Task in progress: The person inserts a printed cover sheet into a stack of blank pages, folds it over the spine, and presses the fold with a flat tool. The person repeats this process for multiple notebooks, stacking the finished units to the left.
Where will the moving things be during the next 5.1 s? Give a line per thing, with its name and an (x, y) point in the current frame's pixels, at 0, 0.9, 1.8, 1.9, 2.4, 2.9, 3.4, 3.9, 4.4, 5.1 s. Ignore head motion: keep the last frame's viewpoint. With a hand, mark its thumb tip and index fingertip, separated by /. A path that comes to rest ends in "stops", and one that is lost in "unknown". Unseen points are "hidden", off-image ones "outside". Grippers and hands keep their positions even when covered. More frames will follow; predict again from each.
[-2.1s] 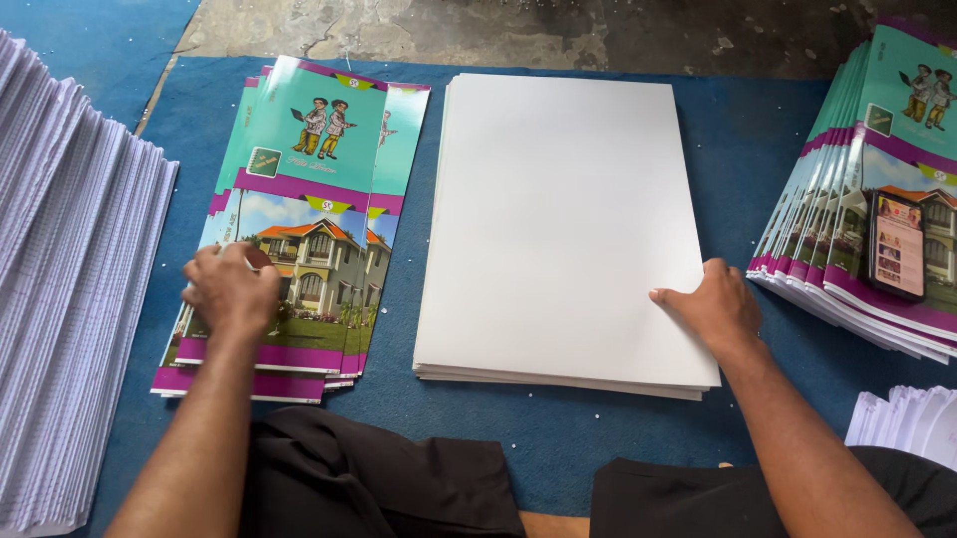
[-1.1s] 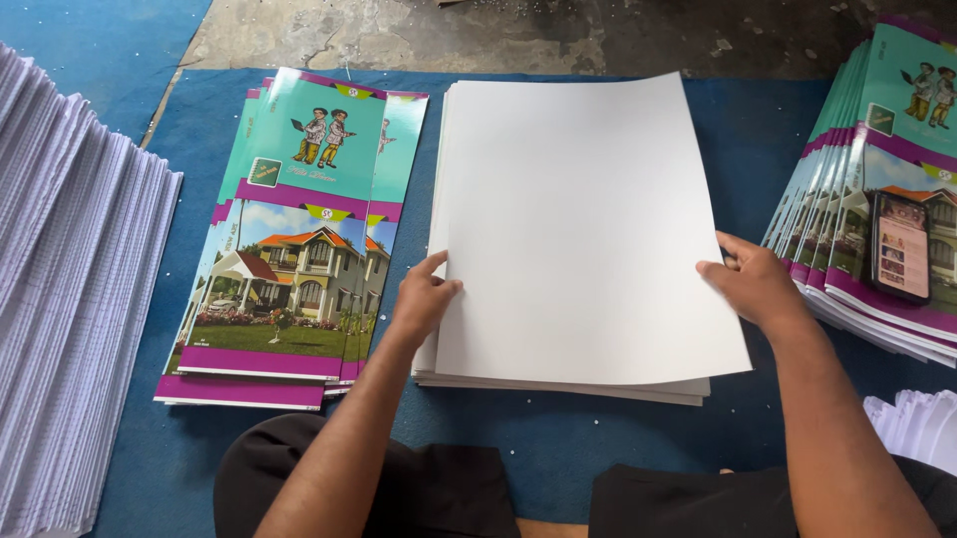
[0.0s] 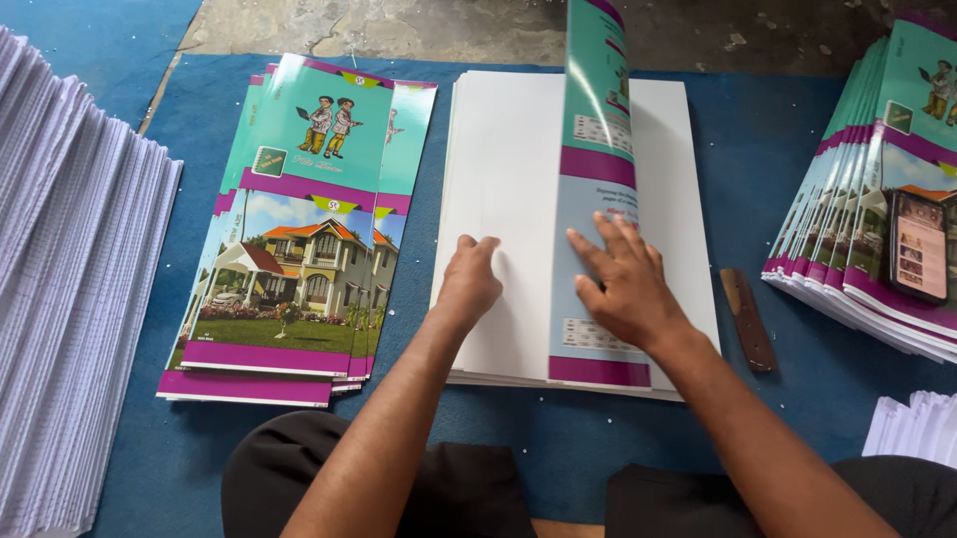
printed notebook cover sheet: (576, 217) (561, 202) (553, 213) (553, 214) (552, 214) (552, 214) (555, 214) (553, 210) stops
left hand: (485, 277)/(495, 242) (512, 248)/(505, 262) (505, 259)/(477, 237) (503, 260)/(477, 242) (503, 259)/(479, 246) (500, 260)/(479, 240) (507, 249)/(512, 238) (523, 241)/(526, 218) (521, 276)/(523, 207) (540, 296)/(522, 203)
right hand: (582, 279)/(575, 233) (543, 247)/(555, 206) (543, 231)/(566, 183) (542, 232)/(565, 185) (538, 234)/(562, 188) (536, 236)/(562, 191) (536, 234)/(562, 188) (558, 215)/(572, 177) (555, 220)/(570, 184) (607, 208)/(611, 182)

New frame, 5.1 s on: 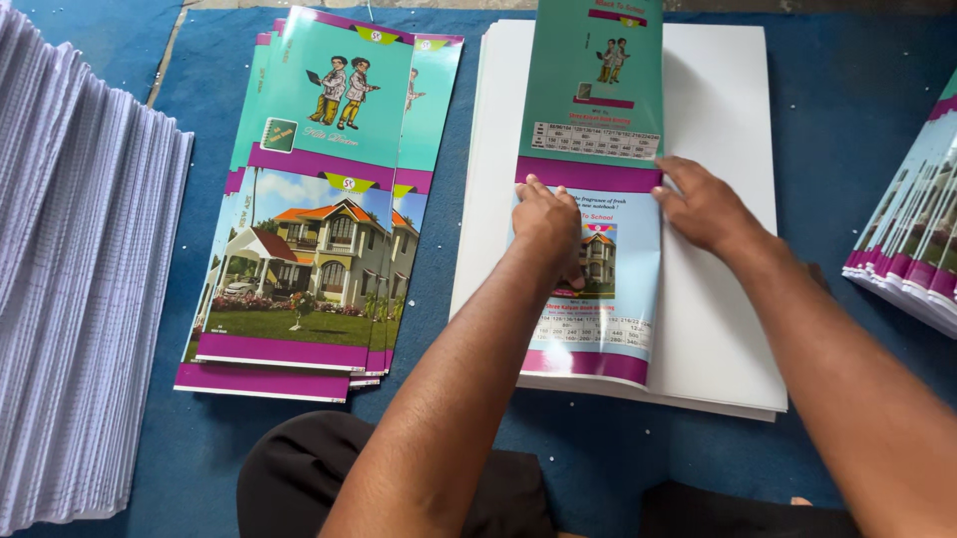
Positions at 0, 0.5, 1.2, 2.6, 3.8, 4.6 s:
flat brown folding tool: (818, 278) (830, 328) (785, 234) (654, 108) (662, 14) (650, 113)
right hand: (657, 190)/(664, 158) (806, 268)/(818, 262) (768, 246)/(785, 235) (659, 121)/(646, 92) (661, 28)/(673, 1) (649, 125)/(640, 96)

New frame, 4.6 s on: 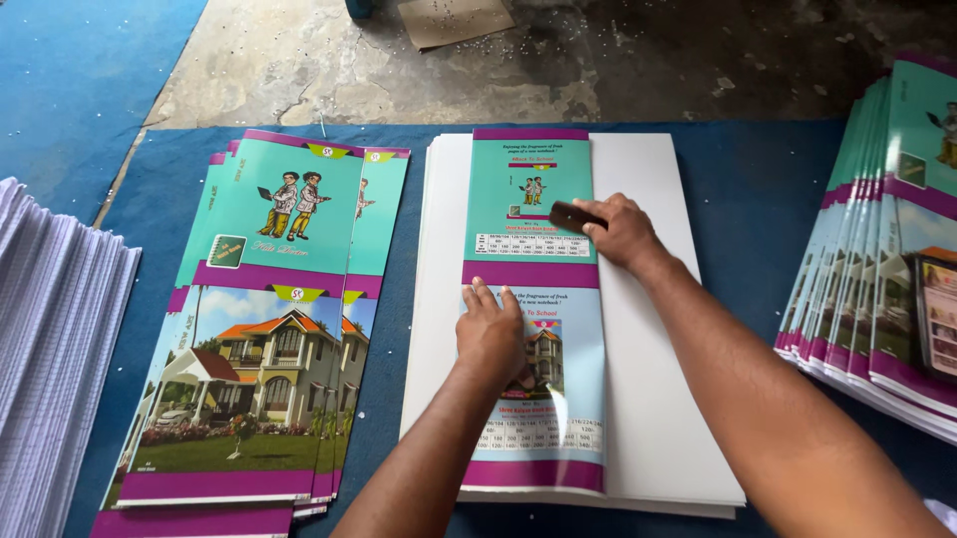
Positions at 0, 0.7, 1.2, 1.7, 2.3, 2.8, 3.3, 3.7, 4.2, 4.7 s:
printed notebook cover sheet: (532, 281) (532, 292) (536, 294) (539, 298) (537, 290) (533, 293) (527, 294) (506, 287) (456, 227) (348, 265)
flat brown folding tool: (583, 221) (606, 352) (630, 462) outside outside (791, 475) outside hidden hidden hidden
left hand: (525, 381)/(501, 286) (525, 355)/(531, 312) (524, 365)/(530, 315) (528, 379)/(532, 314) (541, 359)/(546, 343) (609, 372)/(574, 331) (596, 380)/(573, 319) (558, 346)/(556, 333) (457, 297)/(463, 288) (301, 293)/(315, 247)
right hand: (587, 229)/(577, 203) (593, 309)/(578, 279) (611, 380)/(581, 354) (628, 447)/(592, 424) (644, 473)/(599, 457) (719, 386)/(720, 361) (732, 381)/(754, 356) (686, 387)/(715, 371) stops

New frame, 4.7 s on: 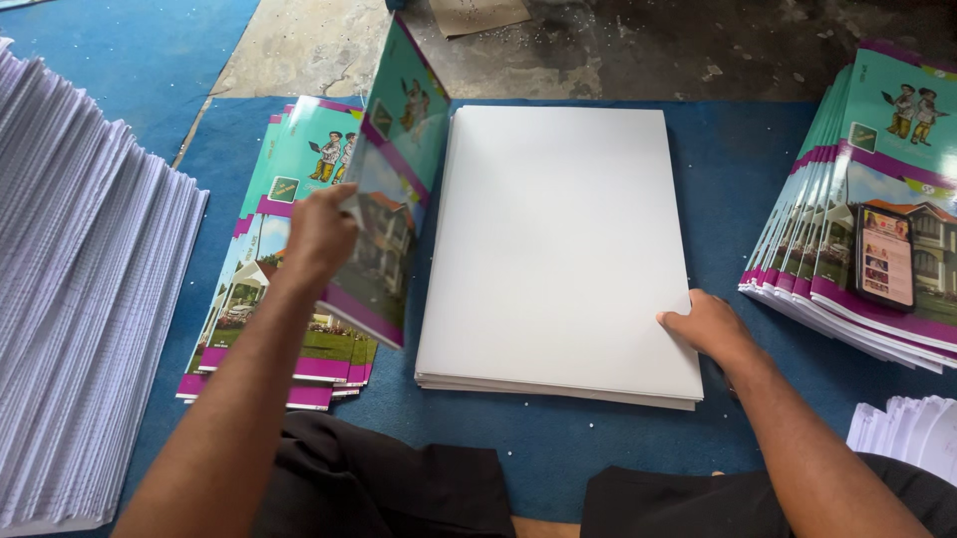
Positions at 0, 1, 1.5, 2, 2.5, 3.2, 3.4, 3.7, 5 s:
printed notebook cover sheet: (386, 187) (307, 225) (305, 225) (300, 232) stops
printed notebook cover sheet: (559, 244) (555, 239) (556, 236) (563, 237) (581, 249) (583, 252) (574, 250) (572, 245) (549, 226)
left hand: (342, 216)/(354, 180) (269, 288)/(236, 264) (304, 276)/(279, 249) (425, 269)/(405, 261) (458, 297)/(448, 276) (490, 300)/(479, 277) (490, 300)/(482, 279) (482, 296)/(487, 267) (503, 260)/(501, 270)
right hand: (661, 317)/(681, 304) (649, 311)/(681, 299) (646, 310)/(699, 287) (675, 279)/(681, 270) (690, 297)/(717, 260) (707, 253)/(690, 226) (674, 268)/(660, 226) (616, 282)/(615, 241) (542, 238)/(570, 192)

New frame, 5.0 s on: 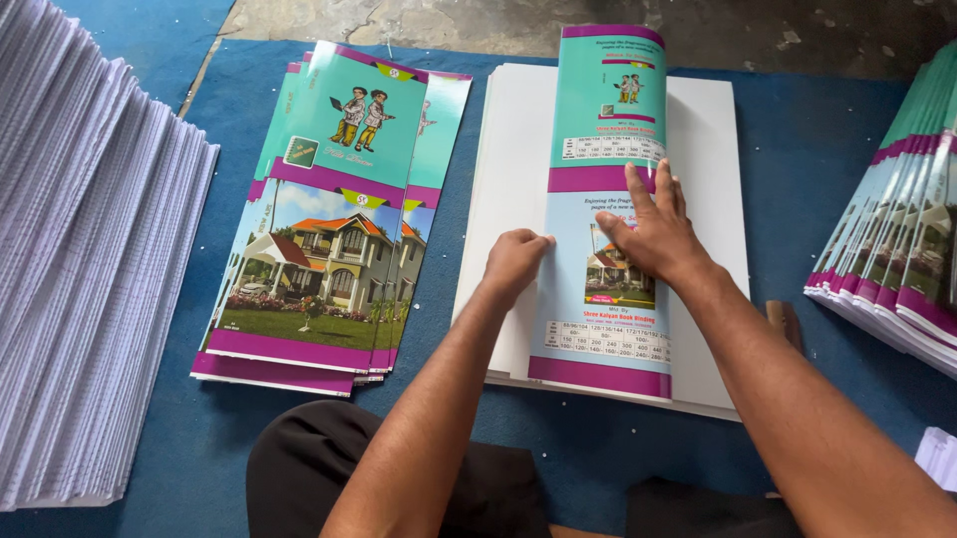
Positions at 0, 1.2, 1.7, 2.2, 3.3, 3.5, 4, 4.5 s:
left hand: (550, 241)/(546, 252) (542, 255)/(517, 237) (538, 255)/(519, 239) (539, 258)/(519, 239) (555, 257)/(560, 231) (567, 249)/(588, 216) (577, 279)/(577, 222) (588, 285)/(581, 212)
right hand: (597, 219)/(630, 168) (579, 228)/(614, 179) (579, 229)/(612, 180) (578, 229)/(611, 181) (596, 217)/(612, 174) (592, 216)/(610, 174) (588, 217)/(606, 175) (650, 223)/(660, 185)

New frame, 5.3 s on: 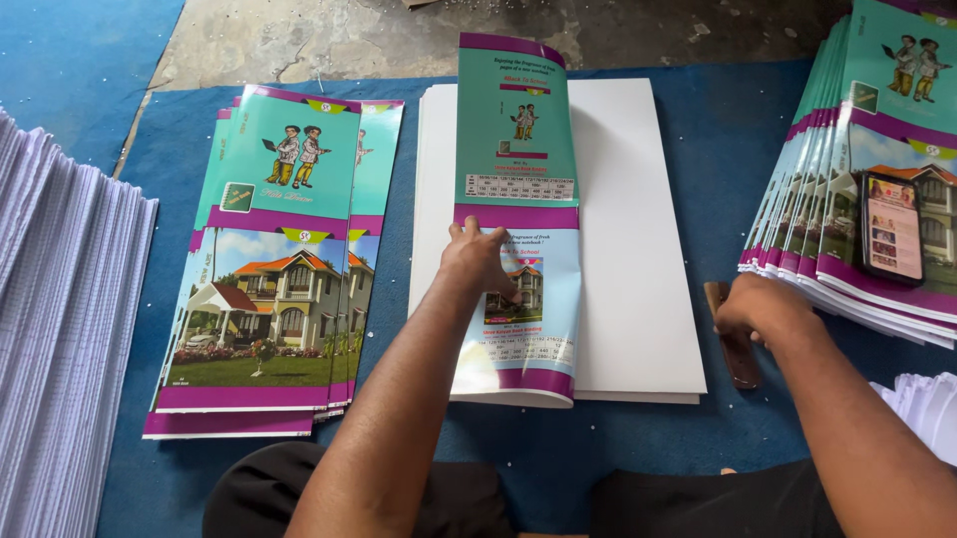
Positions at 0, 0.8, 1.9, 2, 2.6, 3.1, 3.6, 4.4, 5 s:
flat brown folding tool: (733, 335) (573, 263) (552, 171) (549, 162) (554, 105) (561, 84) (551, 126) (563, 211) (575, 272)
left hand: (514, 309)/(503, 238) (514, 308)/(506, 240) (520, 299)/(505, 231) (519, 299)/(504, 228) (514, 293)/(502, 227) (508, 287)/(497, 226) (512, 292)/(502, 228) stops
right hand: (718, 328)/(738, 322) (596, 269)/(565, 243) (566, 187)/(544, 167) (565, 173)/(543, 154) (568, 119)/(557, 93) (569, 106)/(571, 75) (562, 139)/(548, 115) (573, 222)/(549, 199) (597, 282)/(556, 261)

